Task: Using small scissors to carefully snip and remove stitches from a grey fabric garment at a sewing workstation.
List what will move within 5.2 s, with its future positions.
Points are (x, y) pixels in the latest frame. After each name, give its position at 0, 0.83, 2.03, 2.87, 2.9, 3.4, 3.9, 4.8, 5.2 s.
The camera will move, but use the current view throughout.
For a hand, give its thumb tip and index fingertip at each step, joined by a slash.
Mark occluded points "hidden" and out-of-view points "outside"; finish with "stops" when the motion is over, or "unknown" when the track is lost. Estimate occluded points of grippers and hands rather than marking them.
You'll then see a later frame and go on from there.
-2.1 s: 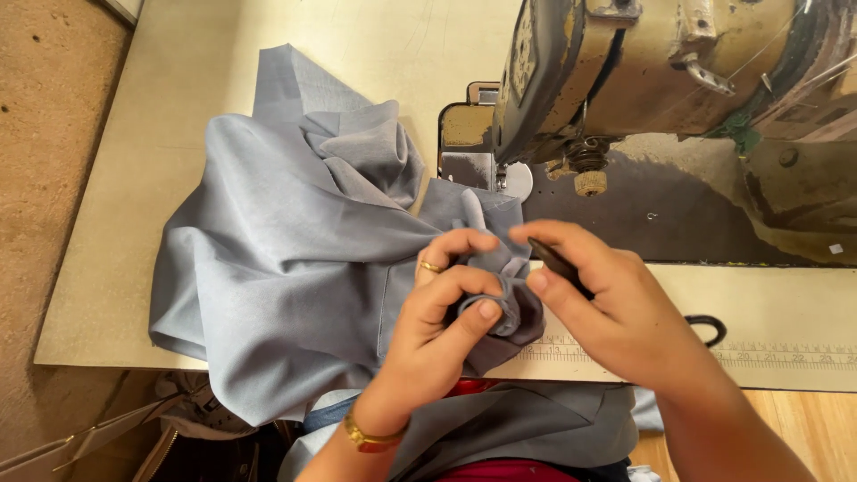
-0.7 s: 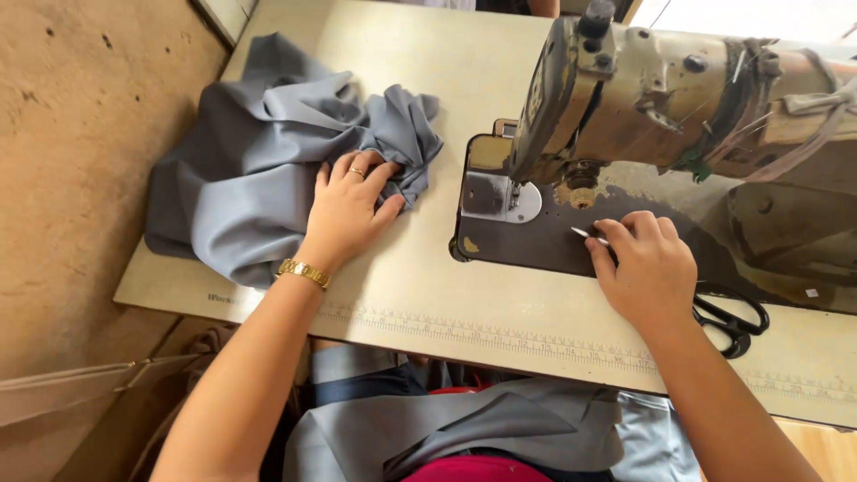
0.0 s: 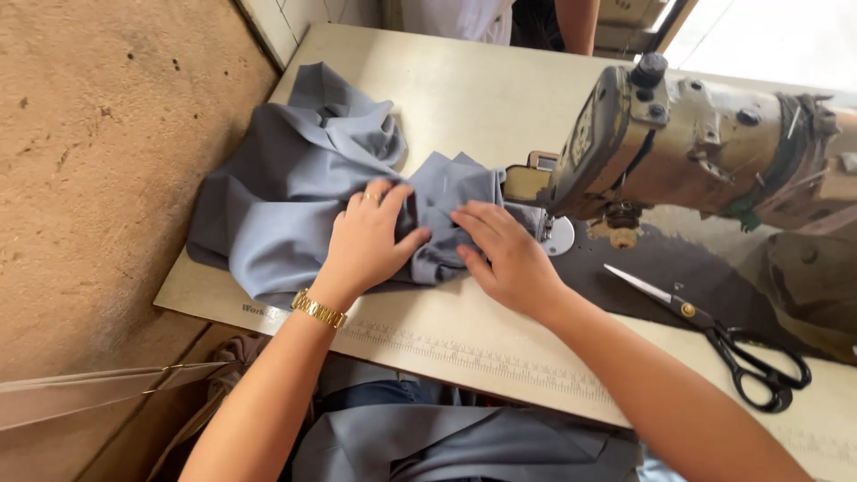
grey fabric garment: (321, 194) (334, 197) (345, 191) (345, 195) (344, 195) (344, 196) (352, 206) (345, 199) (346, 198)
left hand: (419, 230)/(410, 197) (473, 236)/(469, 228) (479, 250)/(472, 246) (482, 248)/(474, 246) (482, 249)/(475, 246) (472, 234)/(473, 216) outside/(140, 82) (484, 246)/(481, 238) (486, 252)/(478, 248)
right hand: (463, 250)/(456, 222) (493, 230)/(489, 239) (510, 225)/(503, 230) (498, 229)/(497, 240) (495, 232)/(495, 241) (491, 235)/(494, 243) (490, 244)/(492, 251) (501, 231)/(496, 234) (496, 239)/(494, 241)

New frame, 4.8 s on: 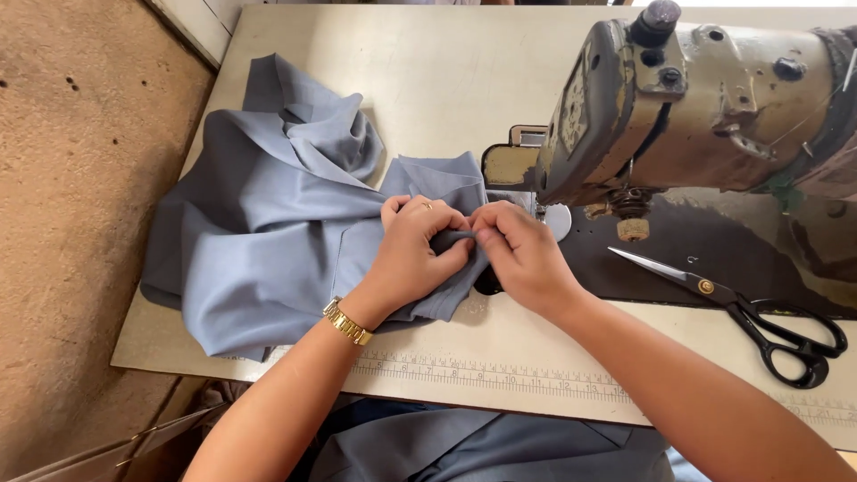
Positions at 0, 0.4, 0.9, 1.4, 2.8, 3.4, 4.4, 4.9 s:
left hand: (469, 246)/(465, 238) (472, 253)/(463, 249) (476, 254)/(464, 251) (473, 254)/(461, 251) (471, 246)/(466, 239) (475, 259)/(468, 262) stops
right hand: (487, 226)/(481, 231) (482, 238)/(479, 241) (487, 242)/(482, 247) (489, 238)/(485, 240) (495, 250)/(492, 258) (478, 255)/(504, 263) (482, 243)/(496, 247) (480, 252)/(514, 279)

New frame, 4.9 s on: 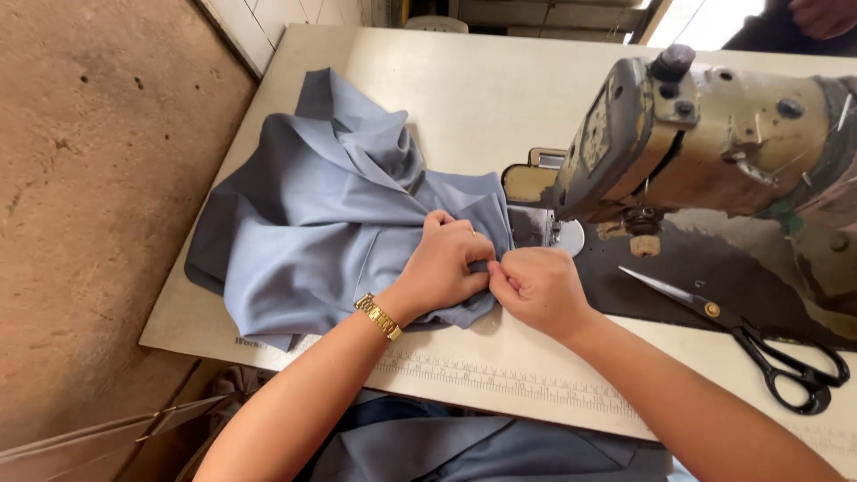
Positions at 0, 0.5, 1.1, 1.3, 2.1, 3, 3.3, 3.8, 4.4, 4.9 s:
grey fabric garment: (341, 218) (339, 223) (371, 219) (370, 218) (349, 219) (348, 217) (349, 220) (357, 228) (359, 215) (361, 212)
left hand: (488, 270)/(481, 270) (503, 280)/(484, 276) (162, 71)/(89, 56) (348, 147)/(341, 118) (479, 269)/(474, 261) (484, 274)/(480, 268) (481, 272)/(477, 266) (511, 307)/(503, 288) (523, 289)/(523, 280) (513, 265)/(518, 272)
right hand: (495, 261)/(526, 288) (517, 267)/(536, 296) (524, 269)/(541, 287) (525, 266)/(522, 281) (516, 265)/(509, 277) (506, 266)/(502, 276) (502, 264)/(497, 272) (541, 299)/(541, 268) (542, 274)/(531, 265) (538, 274)/(526, 271)

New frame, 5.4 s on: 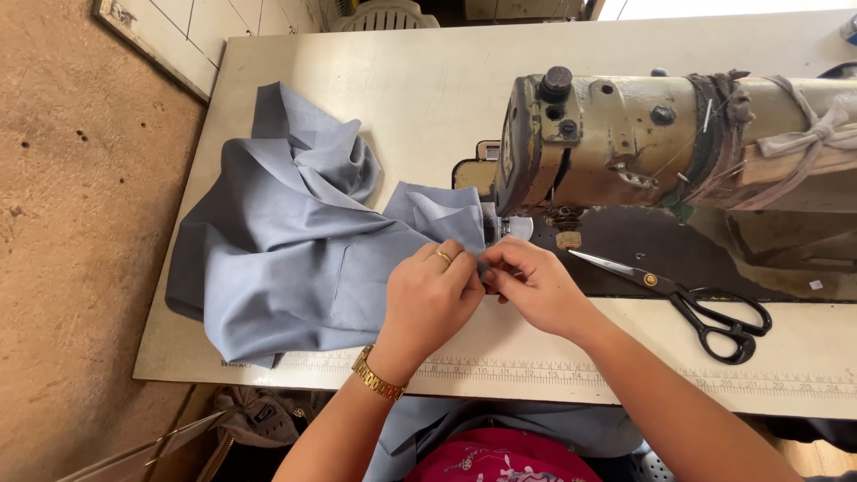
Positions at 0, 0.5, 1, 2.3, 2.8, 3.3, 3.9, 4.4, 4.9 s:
grey fabric garment: (316, 234) (313, 235) (316, 235) (320, 248) (324, 251) (329, 248) stops
left hand: (464, 266)/(468, 271) (444, 267)/(445, 271) (437, 260)/(443, 273) (461, 277)/(463, 289) (455, 280)/(462, 289) (473, 293)/(469, 306) (464, 287)/(471, 298) (476, 293)/(478, 301) (469, 293)/(472, 298)
right hand: (488, 273)/(478, 271) (485, 270)/(473, 270) (485, 270)/(474, 268) (481, 276)/(479, 278) (490, 281)/(493, 263) (494, 286)/(492, 296) (500, 284)/(489, 262) (495, 281)/(483, 282) (502, 275)/(488, 277)

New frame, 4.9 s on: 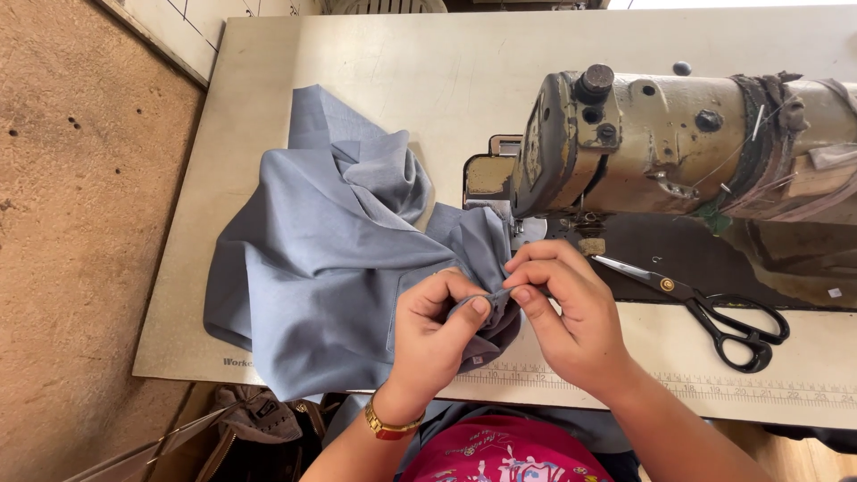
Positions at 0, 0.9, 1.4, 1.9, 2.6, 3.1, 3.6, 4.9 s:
black-handled scissors: (692, 296) (705, 302) (579, 334) (589, 330) (601, 329) (610, 327) (608, 326) (593, 319)
left hand: (487, 298)/(490, 303) (457, 272)/(453, 272) (482, 295)/(479, 293) (490, 295)/(489, 294) (501, 294)/(499, 296) (501, 293)/(499, 297) stops
right hand: (524, 281)/(509, 282) (591, 285)/(583, 275) (513, 313)/(499, 315) (521, 308)/(509, 321) (528, 304)/(518, 319) (527, 302)/(523, 317) (525, 301)/(520, 310) (518, 292)/(522, 317)

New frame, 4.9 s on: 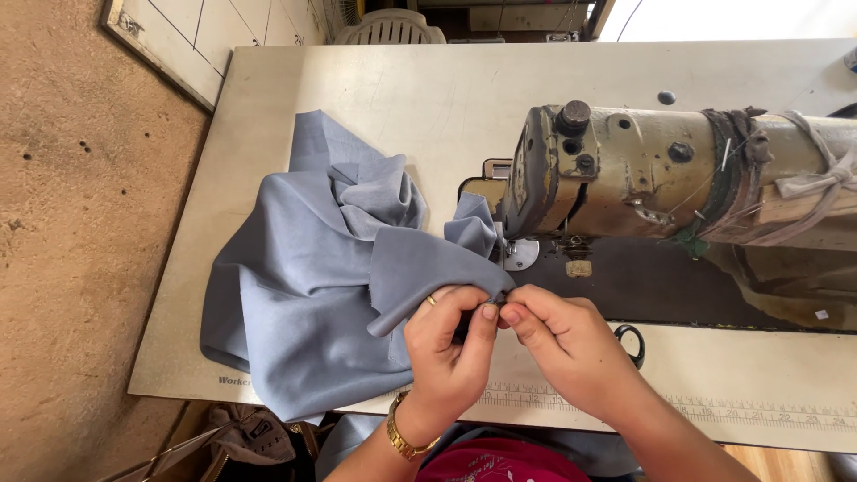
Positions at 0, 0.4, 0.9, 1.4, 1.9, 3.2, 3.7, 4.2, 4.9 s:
grey fabric garment: (339, 270) (336, 271) (334, 272) (336, 273) (332, 268) (332, 263) (231, 185) (348, 283) (359, 295)
black-handled scissors: (578, 335) (580, 334) (572, 339) (565, 336) (555, 320) (592, 332) (594, 349) (566, 347) (569, 347)
left hand: (488, 303)/(491, 313) (485, 302)/(489, 313) (485, 304)/(488, 314) (475, 311)/(479, 320) (451, 284)/(452, 292) (413, 328)/(407, 315) (170, 254)/(171, 184) (455, 378)/(448, 316) (452, 344)/(486, 297)
right hand: (508, 309)/(513, 333) (508, 309)/(513, 328) (508, 309)/(512, 333) (501, 317)/(495, 292) (496, 293)/(492, 271) (515, 316)/(523, 310) (531, 332)/(526, 308) (522, 319)/(504, 303) (538, 305)/(520, 306)

